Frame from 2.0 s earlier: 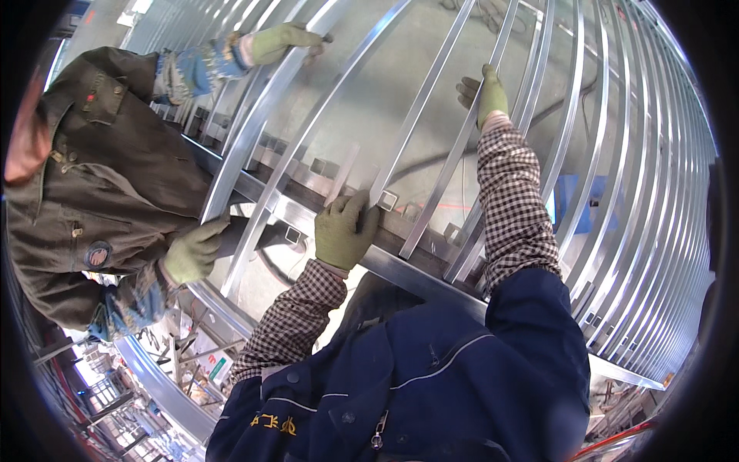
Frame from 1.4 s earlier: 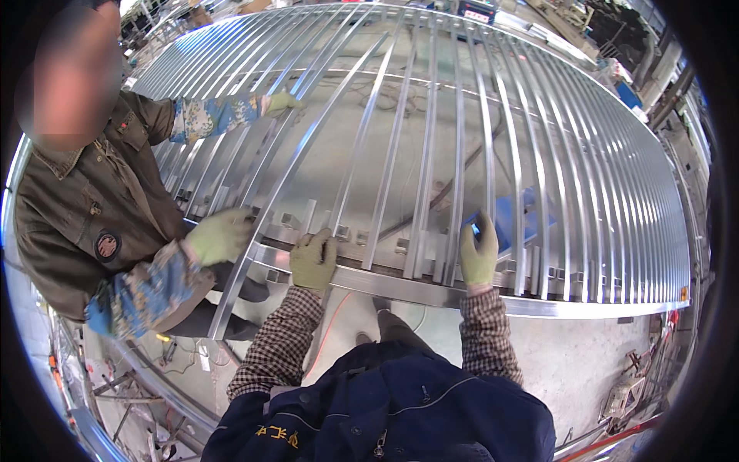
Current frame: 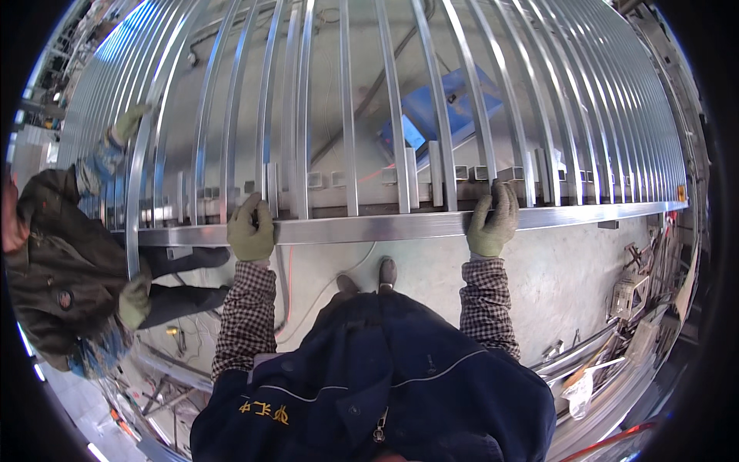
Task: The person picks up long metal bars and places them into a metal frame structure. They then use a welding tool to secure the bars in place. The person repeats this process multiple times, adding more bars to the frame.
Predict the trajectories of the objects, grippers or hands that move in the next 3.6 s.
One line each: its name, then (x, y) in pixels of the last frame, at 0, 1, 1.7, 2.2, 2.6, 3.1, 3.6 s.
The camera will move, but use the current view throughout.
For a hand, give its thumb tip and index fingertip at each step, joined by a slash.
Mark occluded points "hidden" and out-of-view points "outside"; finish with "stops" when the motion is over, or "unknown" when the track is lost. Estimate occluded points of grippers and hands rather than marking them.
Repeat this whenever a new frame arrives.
left hand: (262, 202)/(256, 195) (255, 201)/(250, 193) (256, 196)/(251, 189) (333, 330)/(331, 329) (351, 385)/(355, 383) (333, 387)/(338, 383) (358, 398)/(363, 394)
right hand: (487, 194)/(497, 181) (491, 192)/(499, 181) (488, 179)/(502, 168) (428, 245)/(421, 234) (429, 264)/(430, 265) (393, 282)/(396, 276) (405, 279)/(403, 272)

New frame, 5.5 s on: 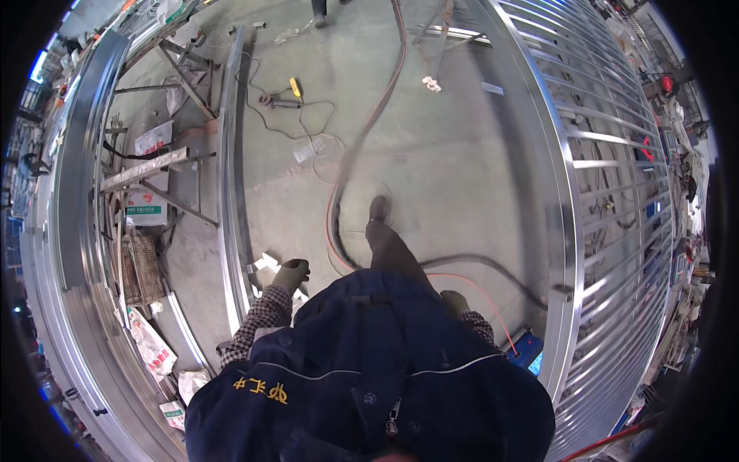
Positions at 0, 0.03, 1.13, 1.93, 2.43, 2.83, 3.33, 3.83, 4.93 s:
left hand: (305, 266)/(307, 268) (305, 262)/(307, 265) (292, 69)/(292, 77) (289, 17)/(287, 21) outside outside outside outside outside
right hand: (439, 298)/(437, 298) (439, 295)/(438, 295) (436, 138)/(435, 144) outside outside outside outside outside outside

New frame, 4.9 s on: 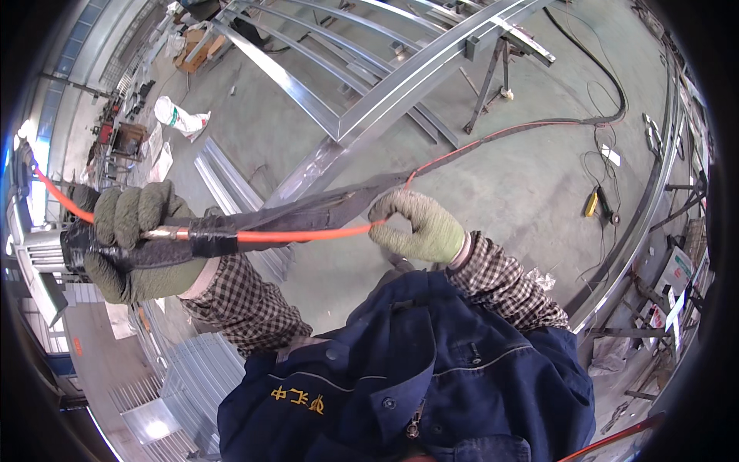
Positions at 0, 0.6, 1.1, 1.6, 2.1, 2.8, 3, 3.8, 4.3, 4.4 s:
handheld welding gun with hose: (63, 248) hidden (17, 258) (26, 214) (32, 217) (44, 185) (43, 182) (66, 152) (84, 120) (85, 117)
left hand: (93, 273)/(82, 188) (53, 315)/(16, 188) (70, 313)/(43, 168) (62, 276)/(61, 207) (74, 278)/(78, 119) (78, 244)/(99, 91) (78, 221)/(96, 100) (112, 196)/(132, 80) (131, 157)/(157, 59) (135, 158)/(160, 62)
right hand: (375, 237)/(376, 218) (384, 293)/(369, 224) (353, 252)/(341, 220) (353, 248)/(344, 221) (364, 230)/(367, 210) (358, 226)/(347, 201) (364, 218)/(353, 189) (344, 213)/(337, 192) (364, 201)/(356, 171) (367, 207)/(358, 176)

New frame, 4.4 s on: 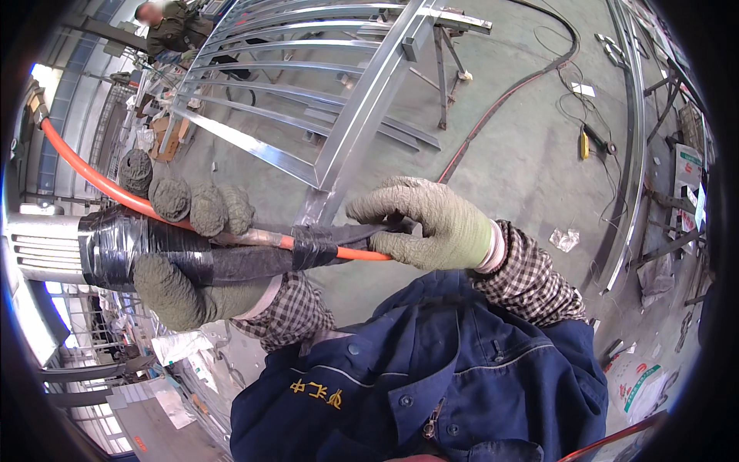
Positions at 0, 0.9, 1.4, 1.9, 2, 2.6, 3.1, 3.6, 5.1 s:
left hand: (140, 280)/(128, 178) outside unknown
right hand: (379, 246)/(360, 220) (518, 167)/(519, 129) (537, 142)/(530, 109) (518, 103)/(506, 90) (507, 104)/(492, 90) (493, 103)/(479, 92) (527, 98)/(520, 82) (577, 89)/(567, 73) (534, 2)/outside

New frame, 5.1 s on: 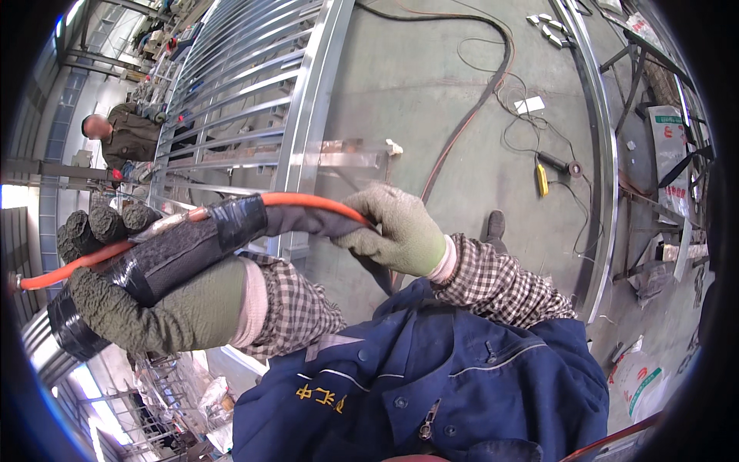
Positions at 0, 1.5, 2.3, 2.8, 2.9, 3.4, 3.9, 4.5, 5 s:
handheld welding gun with hose: (60, 333) outside outside outside outside outside outside outside outside
left hand: (76, 300)/(77, 255) outside outside outside (294, 14)/(289, 26) (286, 61)/(282, 76) (288, 62)/(281, 80) (279, 40)/(269, 53) (292, 39)/(285, 56)
right hand: (345, 244)/(347, 208) outside outside outside outside outside outside outside outside

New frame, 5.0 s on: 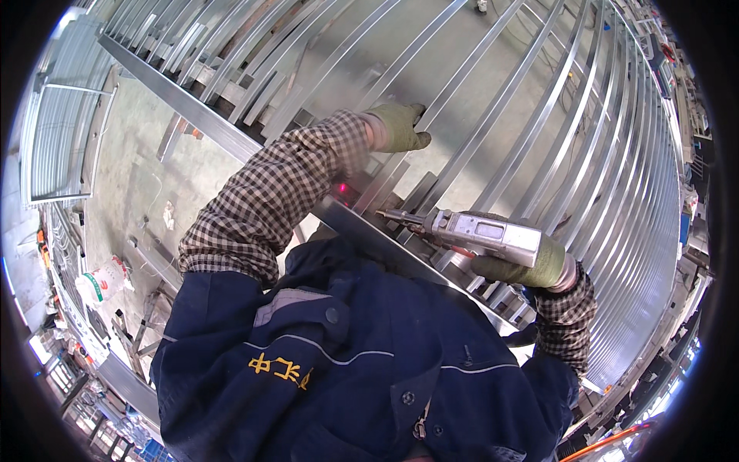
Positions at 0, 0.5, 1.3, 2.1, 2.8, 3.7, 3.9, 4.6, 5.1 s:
handheld welding gun with hose: (483, 234) (472, 229) (447, 218) (446, 215) (450, 220) (453, 227) (455, 228) (556, 212) (557, 217)
long square metal bar: (450, 88) (442, 94) (439, 102) (434, 105) (433, 107) (419, 114) stops
left hand: (426, 139)/(417, 106) (418, 140)/(415, 105) (419, 142)/(412, 107) (418, 146)/(409, 112) (416, 144)/(407, 113) (243, 78)/(243, 71) (240, 89)/(239, 83) (239, 86)/(237, 80) (244, 89)/(246, 82)
right hand: (476, 266)/(460, 225) (465, 261)/(451, 225) (444, 247)/(423, 217) (448, 249)/(424, 224) (453, 252)/(428, 224) (454, 258)/(434, 239) (453, 258)/(434, 235) (569, 215)/(547, 216) (587, 235)/(592, 234)

